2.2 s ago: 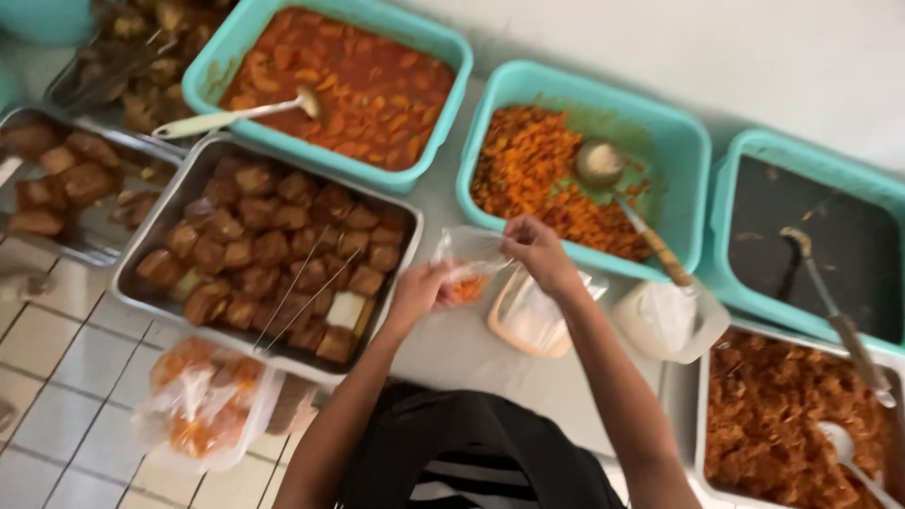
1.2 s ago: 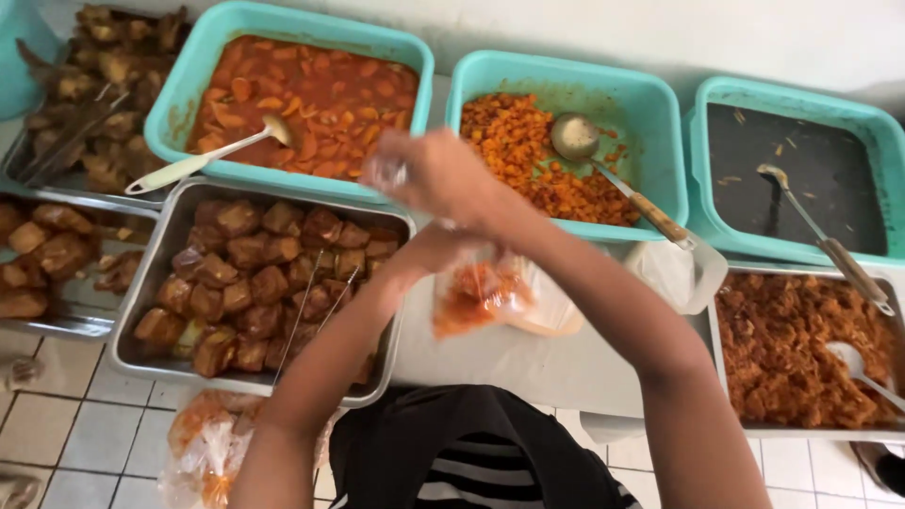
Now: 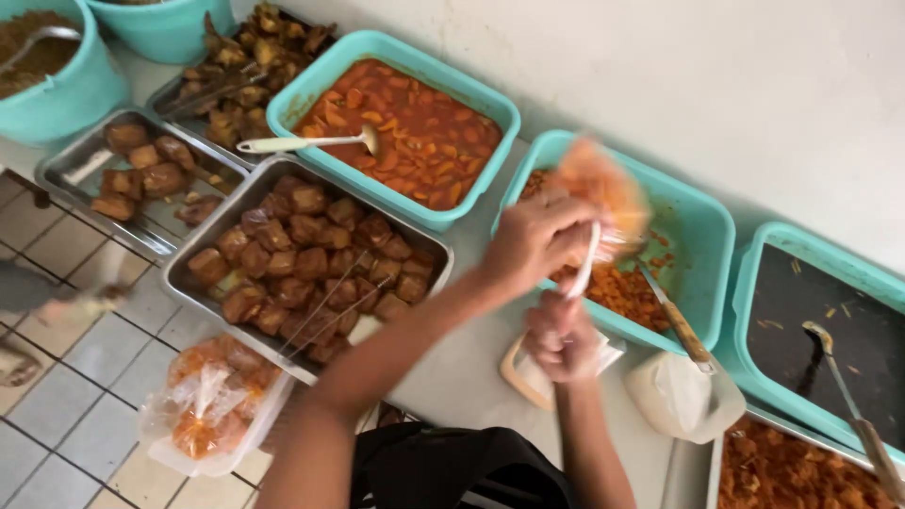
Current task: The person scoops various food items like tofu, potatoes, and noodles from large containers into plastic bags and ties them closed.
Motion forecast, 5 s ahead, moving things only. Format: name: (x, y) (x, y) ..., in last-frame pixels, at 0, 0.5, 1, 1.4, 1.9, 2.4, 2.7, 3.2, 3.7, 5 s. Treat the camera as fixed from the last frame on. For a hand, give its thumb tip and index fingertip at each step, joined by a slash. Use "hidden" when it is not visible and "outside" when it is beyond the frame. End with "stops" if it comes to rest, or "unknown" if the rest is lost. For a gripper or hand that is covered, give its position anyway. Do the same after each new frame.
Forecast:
clear plastic bag of diced orange potatoes: (600, 205) (478, 317) (473, 317) (472, 341) (478, 339) (163, 452) (199, 400) hidden hidden hidden
clear plastic bag for fried chicken: hidden hidden hidden hidden hidden hidden hidden hidden (571, 361) (541, 261)
left hand: (590, 229)/(598, 221) (473, 299)/(475, 291) (472, 312)/(478, 308) (482, 308)/(468, 303) (488, 337)/(485, 329) (178, 449)/(194, 448) (205, 380)/(209, 378) (332, 361)/(336, 349) (562, 348)/(596, 335) (473, 289)/(467, 285)
right hand: (577, 289)/(565, 272) (462, 322)/(484, 298) (476, 319)/(503, 307) (491, 314)/(499, 299) (498, 321)/(494, 336) (420, 474)/(411, 474) (467, 399)/(459, 392) (548, 349)/(574, 338) (589, 366)/(595, 364) (569, 203)/(554, 197)

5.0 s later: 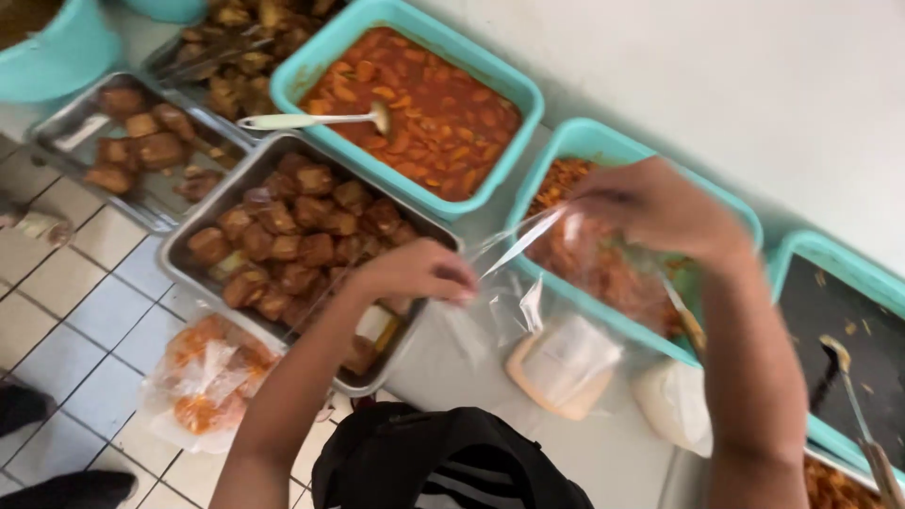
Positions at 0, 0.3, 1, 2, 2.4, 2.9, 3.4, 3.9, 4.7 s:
clear plastic bag for fried chicken: (544, 276) (445, 215) (206, 224) (189, 202) (192, 207) (71, 186) (31, 220) (92, 260) (67, 179)
metal tongs: (209, 55) (209, 55) (209, 55) (209, 55) (209, 55) (209, 55) (206, 37) (203, 18) outside
left hand: (468, 300)/(462, 294) (321, 239)/(324, 231) (27, 288)/(33, 292) (197, 235)/(172, 219) (122, 218)/(131, 214) (24, 157)/(89, 172) outside/(9, 208) (32, 277)/(61, 260) (19, 184)/(47, 164)
right hand: (581, 215)/(564, 205) (525, 157)/(521, 160) (200, 147)/(198, 151) (235, 171)/(220, 154) (203, 151)/(207, 142) (116, 199)/(99, 195) (59, 26)/(76, 33) (169, 19)/(182, 26) outside

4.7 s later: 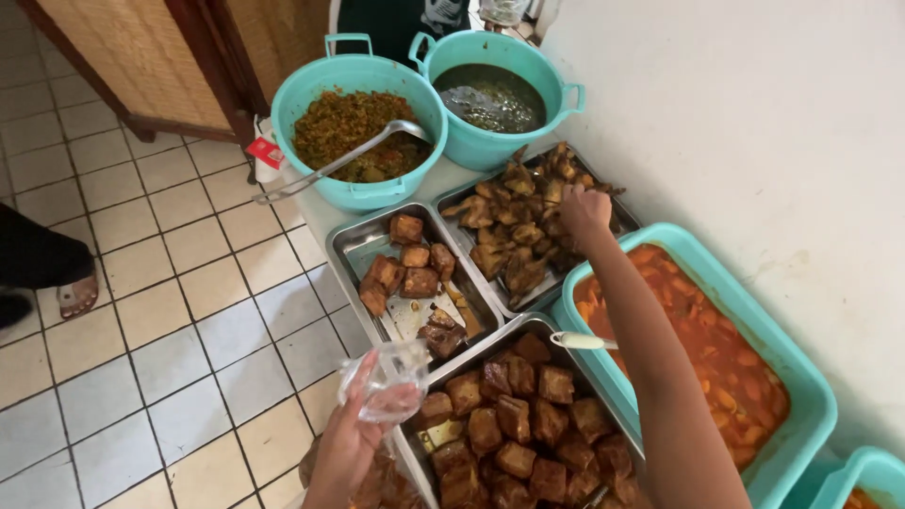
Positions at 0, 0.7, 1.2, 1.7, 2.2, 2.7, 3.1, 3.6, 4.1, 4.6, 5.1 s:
clear plastic bag for fried chicken: (387, 382) (457, 274) (485, 251) (468, 319) (576, 481) outside outside outside outside outside outside
metal tongs: (568, 191) (574, 173) (564, 228) (551, 223) hidden hidden hidden hidden hidden hidden hidden
left hand: (355, 383)/(372, 349) (450, 255)/(461, 238) (443, 228)/(465, 214) (460, 293)/(457, 264) (558, 505)/(564, 410) outside outside outside outside outside outside
right hand: (571, 203)/(576, 201) (575, 186)/(577, 188) (625, 237)/(610, 238) (574, 245)/(579, 246) (697, 462)/(706, 423) outside outside unknown

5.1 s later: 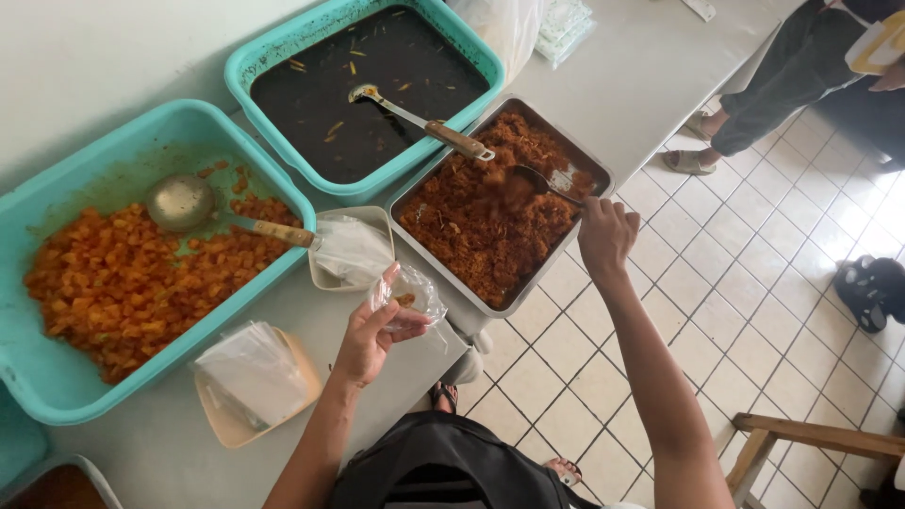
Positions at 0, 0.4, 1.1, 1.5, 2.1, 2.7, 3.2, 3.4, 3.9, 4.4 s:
metal serving spoon: (552, 191) (532, 209) (569, 217) (543, 258) (538, 236) (522, 236) (519, 241) (519, 246) (514, 253) (550, 258)
left hand: (391, 303)/(391, 267) (385, 306)/(386, 272) (384, 309)/(386, 276) (386, 310)/(390, 277) (391, 310)/(396, 278) (402, 314)/(409, 283) (399, 312)/(407, 281) (400, 311)/(408, 280) (414, 308)/(415, 274) (422, 309)/(410, 275)
right hand: (585, 206)/(586, 205) (561, 226)/(557, 223) (587, 216)/(590, 223) (563, 265)/(567, 263) (543, 245)/(546, 239) (550, 265)/(541, 258) (551, 267)/(544, 261) (549, 272)/(542, 266) (542, 280)/(538, 275) (581, 273)/(582, 268)

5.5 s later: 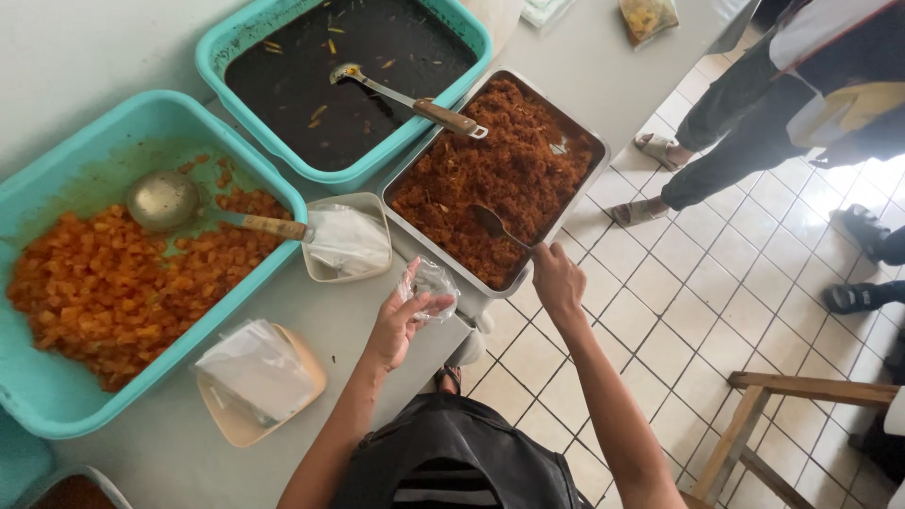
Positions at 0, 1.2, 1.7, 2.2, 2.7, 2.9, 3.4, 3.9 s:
clear plastic bag for fried chicken: (427, 290) (442, 256) (439, 257) (437, 294) (418, 328) (396, 343) (366, 341) (365, 351)
left hand: (423, 295)/(412, 263) (414, 243)/(424, 222) (388, 247)/(419, 221) (412, 289)/(431, 291) (381, 335)/(372, 319) (348, 335)/(343, 326) (391, 373)/(384, 324) (398, 269)/(400, 294)
right hand: (537, 250)/(538, 249) (549, 265)/(552, 258) (547, 256)/(551, 253) (463, 260)/(452, 277) (457, 310)/(467, 310) (465, 319)/(456, 318) (328, 343)/(344, 321) (350, 330)/(275, 311)

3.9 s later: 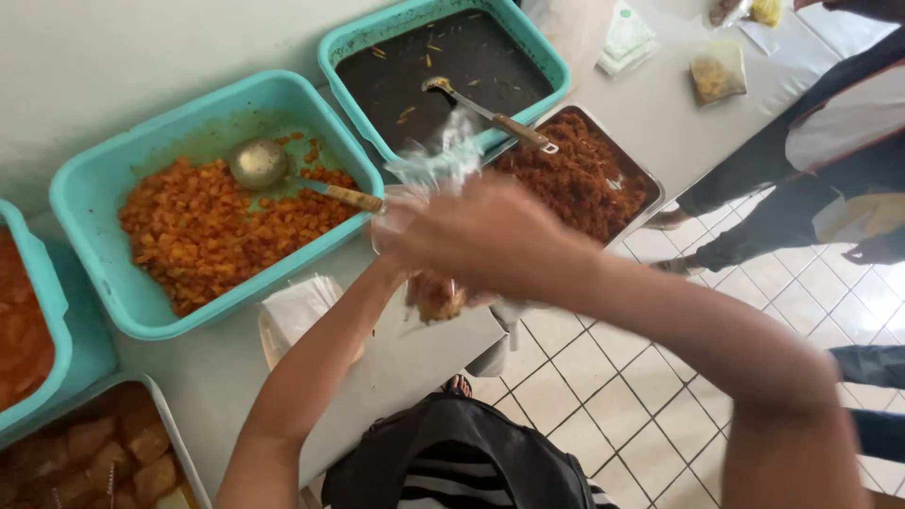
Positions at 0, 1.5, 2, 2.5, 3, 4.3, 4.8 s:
clear plastic bag for fried chicken: (436, 283) (431, 274) (417, 306) (419, 338) outside hidden hidden
left hand: (468, 227)/(467, 249) (422, 287)/(423, 279) (412, 286)/(413, 293) (413, 328)/(412, 328) outside (129, 462)/(95, 446) (304, 310)/(289, 297)
right hand: (432, 253)/(386, 213) (429, 297)/(438, 264) (426, 310)/(426, 291) (407, 310)/(416, 327) outside (229, 289)/(220, 282) (315, 300)/(308, 287)

